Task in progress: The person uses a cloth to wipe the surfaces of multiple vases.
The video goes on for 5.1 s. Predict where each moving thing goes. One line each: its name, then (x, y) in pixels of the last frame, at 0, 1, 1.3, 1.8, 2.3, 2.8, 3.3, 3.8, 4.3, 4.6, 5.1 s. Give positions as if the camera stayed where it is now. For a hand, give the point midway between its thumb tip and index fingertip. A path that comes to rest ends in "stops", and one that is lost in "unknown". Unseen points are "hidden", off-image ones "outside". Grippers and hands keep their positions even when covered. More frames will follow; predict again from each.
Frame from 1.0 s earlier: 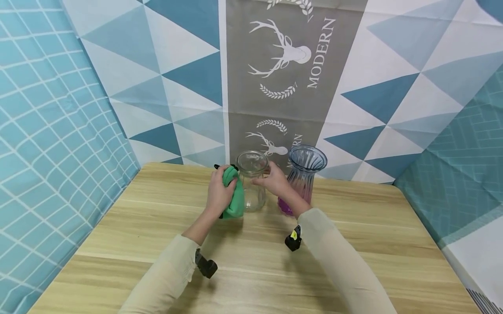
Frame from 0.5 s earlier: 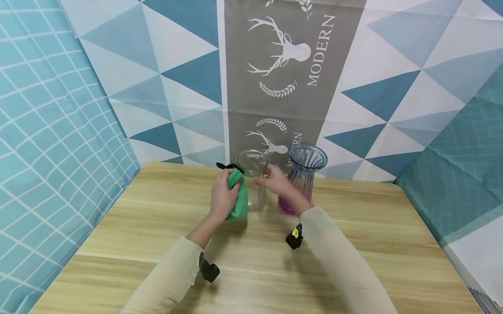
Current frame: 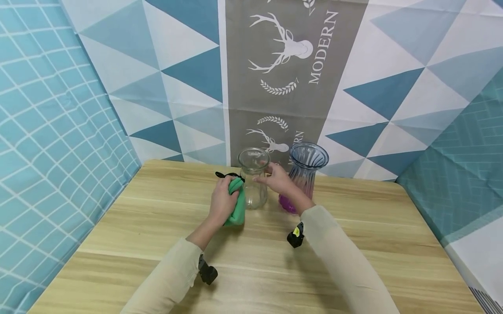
green cloth with black trim: (236, 201) (241, 195) (240, 197) (236, 206) (234, 205) (241, 200) (240, 205) (237, 212) (236, 215) (235, 210) (240, 200)
left hand: (233, 185) (235, 174) (233, 178) (231, 187) (230, 184) (238, 181) (237, 188) (236, 195) (234, 197) (233, 192) (237, 182)

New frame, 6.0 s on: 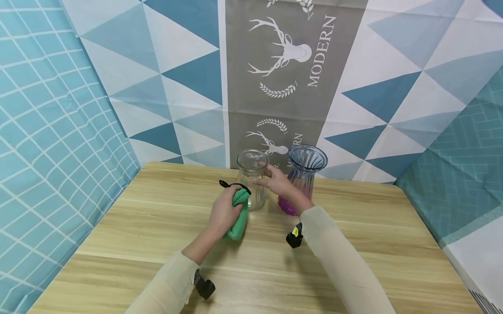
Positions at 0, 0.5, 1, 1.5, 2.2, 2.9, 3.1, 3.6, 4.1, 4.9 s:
green cloth with black trim: (239, 213) (238, 218) (244, 203) (243, 207) (239, 219) (247, 209) (246, 210) (245, 212) (244, 214) (245, 205)
left hand: (238, 196) (237, 201) (244, 186) (243, 191) (238, 203) (247, 192) (247, 193) (245, 198) (244, 199) (245, 190)

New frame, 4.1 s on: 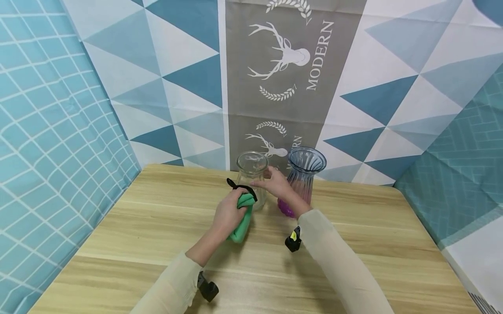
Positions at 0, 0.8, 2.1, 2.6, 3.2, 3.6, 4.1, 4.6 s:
left hand: (244, 201) (245, 192) (242, 202) (241, 209) (248, 193) (248, 198) (249, 204) (249, 211)

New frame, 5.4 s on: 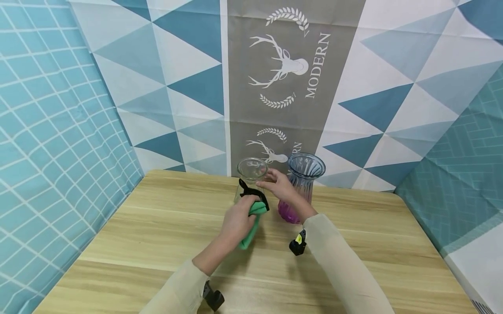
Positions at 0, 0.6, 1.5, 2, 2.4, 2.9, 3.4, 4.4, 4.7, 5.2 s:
left hand: (253, 208) (249, 210) (251, 214) (255, 211) (253, 214) (253, 219) (255, 211) (253, 216) (254, 213) (253, 208)

